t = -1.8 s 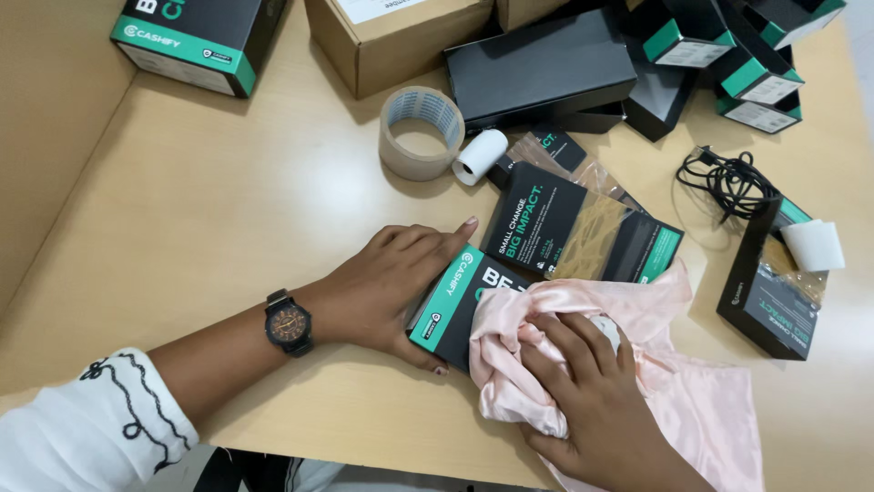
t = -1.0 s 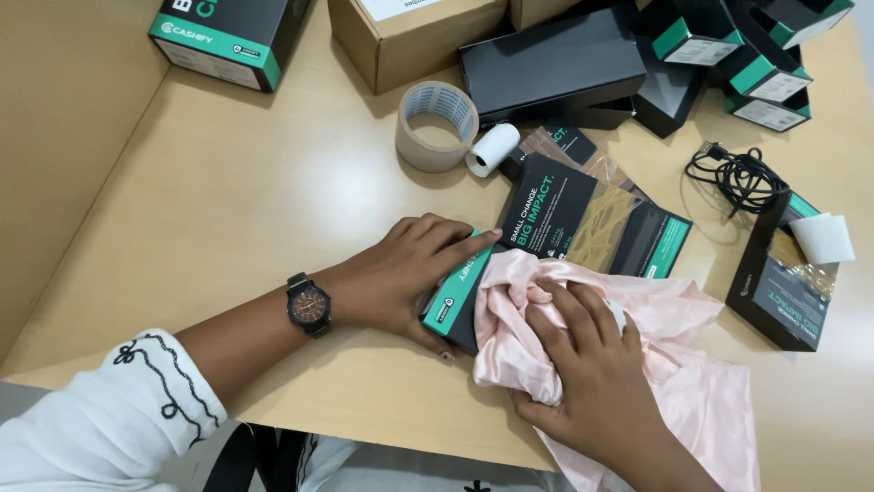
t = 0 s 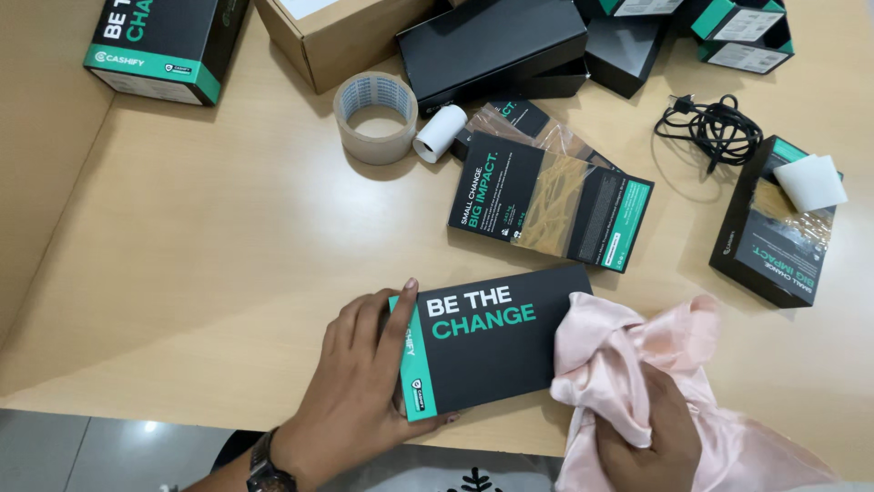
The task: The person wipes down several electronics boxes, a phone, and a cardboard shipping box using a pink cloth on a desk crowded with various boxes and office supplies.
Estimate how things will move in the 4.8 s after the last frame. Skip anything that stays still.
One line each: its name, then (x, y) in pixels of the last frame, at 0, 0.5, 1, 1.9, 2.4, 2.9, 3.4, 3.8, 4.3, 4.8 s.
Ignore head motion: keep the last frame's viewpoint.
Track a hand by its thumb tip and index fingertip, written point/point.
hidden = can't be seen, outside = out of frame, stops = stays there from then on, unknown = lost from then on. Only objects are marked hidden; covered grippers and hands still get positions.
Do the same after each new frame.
pink satin cloth: (649, 390) (611, 376) (621, 352) (544, 318) (435, 326) (435, 326) (435, 326) (546, 345) (645, 384) (723, 392)
black and teal 'Be The Change' box: (492, 339) (490, 345) (225, 247) outside outside outside outside outside stops
black box half with yellowish tape and white interior: (550, 202) (550, 202) (550, 202) (550, 202) (550, 202) (550, 202) (550, 202) (550, 202) (573, 199) (542, 286)
left hand: (453, 424)/(404, 285) (452, 437)/(421, 314) (257, 346)/(129, 284) (197, 27)/outside (181, 20)/outside (189, 34)/outside (193, 50)/outside (345, 116)/(279, 34) (553, 257)/(618, 133) (476, 374)/(532, 226)
right hand: (604, 408)/(619, 367) (574, 426)/(580, 374) (577, 387)/(584, 330) (505, 396)/(490, 296) (219, 35)/outside outside (195, 76)/outside (475, 398)/(436, 325) (637, 365)/(627, 328) (780, 328)/(872, 320)

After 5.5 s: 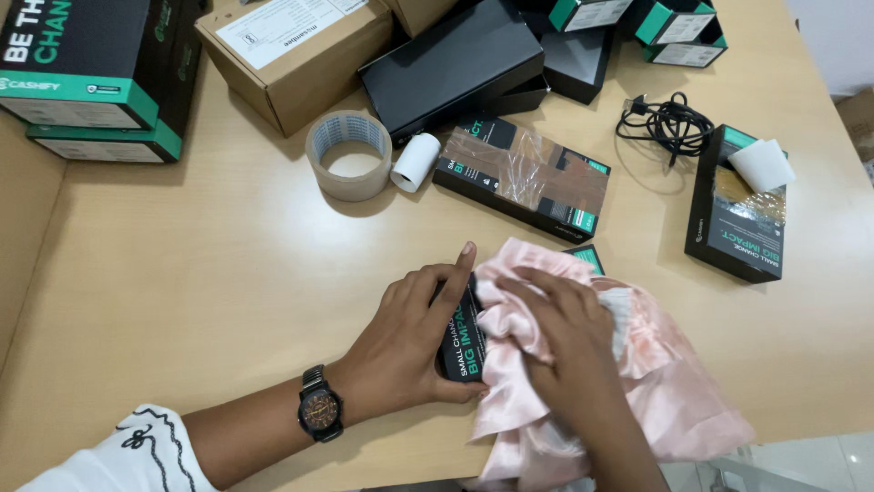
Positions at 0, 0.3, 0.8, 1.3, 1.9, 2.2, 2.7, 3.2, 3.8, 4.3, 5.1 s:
pink satin cloth: (594, 355) (616, 363) (599, 363) (581, 389) (629, 378) (565, 368) (613, 372) (609, 393) (559, 384) (544, 345) (541, 321)
black box half with yellowish tape and white interior: (512, 314) (516, 315) (509, 316) (534, 302) (544, 327) (555, 305) (546, 305) (601, 342) (506, 323) (456, 237) (442, 250)
left hand: (479, 400)/(466, 247) (484, 403)/(473, 251) (483, 402)/(470, 249) (472, 408)/(474, 257) (498, 401)/(478, 285) (491, 384)/(479, 307) (479, 359)/(481, 290) (486, 420)/(522, 316) (492, 334)/(517, 313) (426, 205)/(475, 224) (418, 212)/(462, 230)
right hand: (528, 355)/(510, 285) (578, 326)/(573, 264) (564, 330)/(551, 271) (492, 395)/(467, 330) (629, 325)/(653, 285) (508, 385)/(504, 329) (637, 306)/(641, 270) (645, 297)/(658, 250) (562, 285)/(605, 232) (511, 224)/(522, 151) (501, 229)/(485, 190)

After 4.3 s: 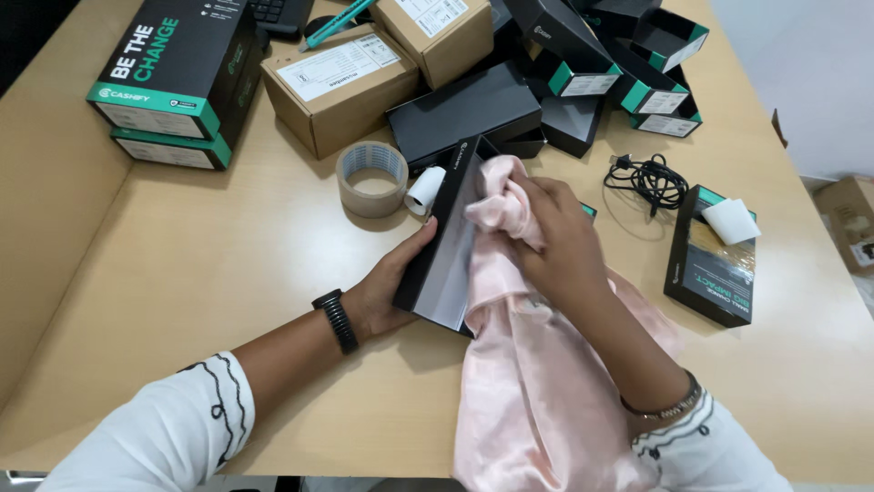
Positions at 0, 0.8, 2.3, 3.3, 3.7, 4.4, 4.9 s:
pink satin cloth: (533, 348) (531, 329) (546, 338) (500, 357) (476, 366) (507, 345) (514, 355)
black box half with yellowish tape and white interior: (457, 239) (445, 250) (449, 273) (460, 250) (453, 253) (453, 261) (447, 250)
left hand: (434, 218)/(475, 239) (427, 224)/(464, 244) (421, 236)/(460, 259) (423, 259)/(467, 278) (425, 260)/(455, 241) (431, 252)/(459, 277) (420, 227)/(464, 265)
right hand: (505, 239)/(517, 178) (498, 245)/(485, 211) (493, 255)/(495, 229) (480, 291)/(456, 262) (465, 304)/(441, 272) (510, 252)/(503, 212) (444, 336)/(418, 305)

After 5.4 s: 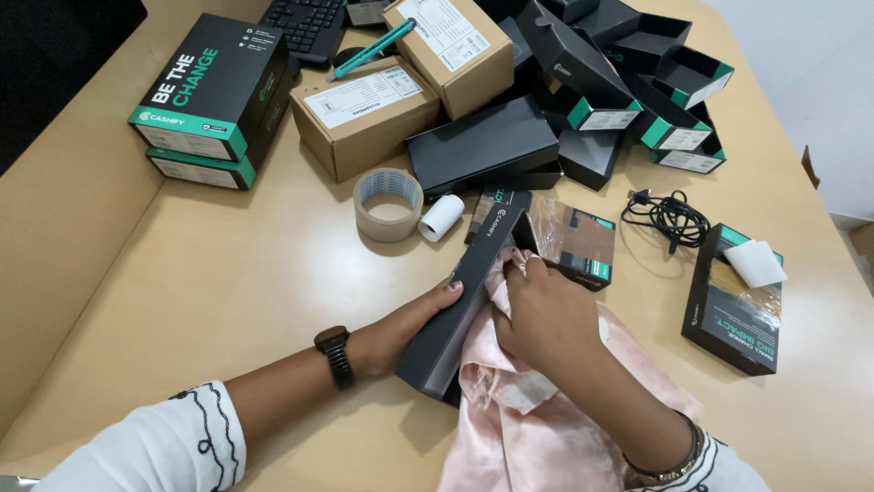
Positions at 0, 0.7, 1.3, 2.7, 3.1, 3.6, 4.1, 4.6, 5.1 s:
pink satin cloth: (533, 390) (545, 434) (574, 378) (604, 371) (603, 363) (604, 364) (587, 366) (591, 366) (543, 375)
black box half with yellowish tape and white interior: (467, 298) (480, 343) (528, 321) stops
black 'Small Change Big Impact' box half without tape: (482, 145) (482, 145) (517, 140) (556, 255) (544, 272) (543, 273) (555, 253) (565, 264) (517, 188)
left hand: (452, 284)/(475, 292) (438, 273)/(457, 296) (510, 204)/(517, 140) (524, 229)/(531, 229) (524, 231)/(521, 218) (529, 224)/(534, 219) (540, 237)/(525, 193) (549, 245)/(548, 198) (492, 183)/(480, 144)
right hand: (497, 312)/(512, 270) (499, 411)/(465, 379) (604, 286)/(590, 270) (558, 341)/(525, 303) (571, 270)/(558, 232) (560, 311)/(535, 277) (587, 246)/(613, 206) (613, 280)/(630, 243) (555, 309)/(554, 275)

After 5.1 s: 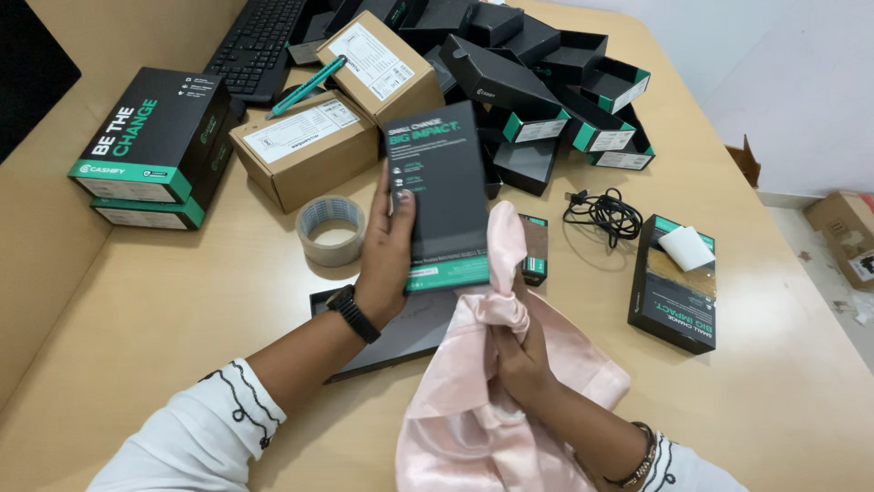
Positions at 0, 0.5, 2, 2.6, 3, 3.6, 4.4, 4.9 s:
pink satin cloth: (492, 376) (535, 351) (525, 366) (486, 384) (536, 363) (500, 365) (490, 372) (547, 369)
black 'Small Change Big Impact' box half without tape: (440, 198) (488, 226) (513, 259) (483, 236) (507, 302) (488, 269) (488, 261) (521, 322)
left hand: (413, 196)/(402, 161) (380, 184)/(473, 199) (474, 258)/(465, 211) (452, 243)/(437, 195) (506, 308)/(517, 280) (476, 280)/(514, 299) (468, 264)/(502, 295) (521, 328)/(528, 281)
right hand: (495, 310)/(493, 277) (558, 223)/(561, 201) (562, 254)/(557, 227) (490, 335)/(483, 300) (532, 285)/(535, 253) (482, 329)/(488, 278) (464, 351)/(460, 305) (551, 270)/(547, 247)

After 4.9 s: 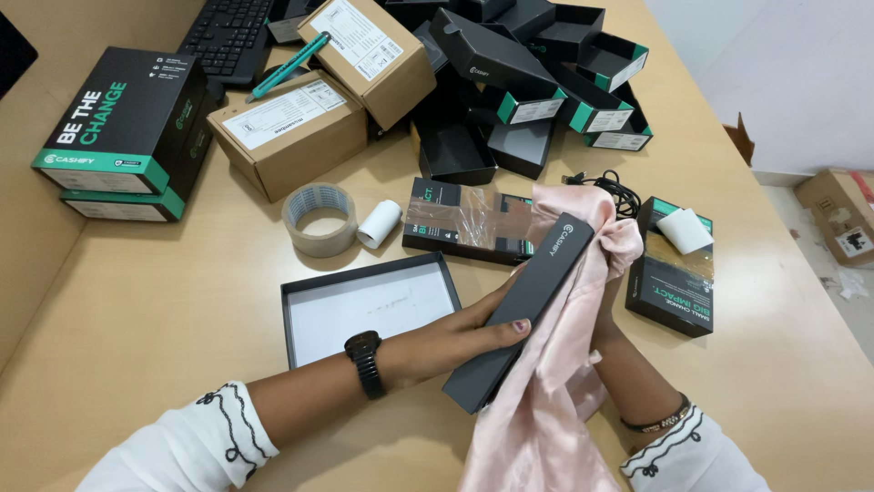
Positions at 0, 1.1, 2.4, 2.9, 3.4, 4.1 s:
pink satin cloth: (553, 362) (531, 310) stops
black box half with yellowish tape and white interior: (371, 312) (371, 312) hidden hidden hidden (398, 302)
black 'Small Change Big Impact' box half without tape: (522, 312) (509, 233) (365, 305) (369, 306) (376, 304) (437, 263)
left hand: (522, 318)/(527, 269) (454, 260)/(471, 203) (306, 260)/(310, 256) (323, 268)/(305, 265) (313, 251)/(320, 255) (344, 305)/(354, 234)
right hand: (552, 258)/(547, 233) (576, 259)/(512, 232) (403, 363)/(387, 272) (400, 363)/(387, 275) (419, 362)/(389, 262) (501, 303)/(456, 303)

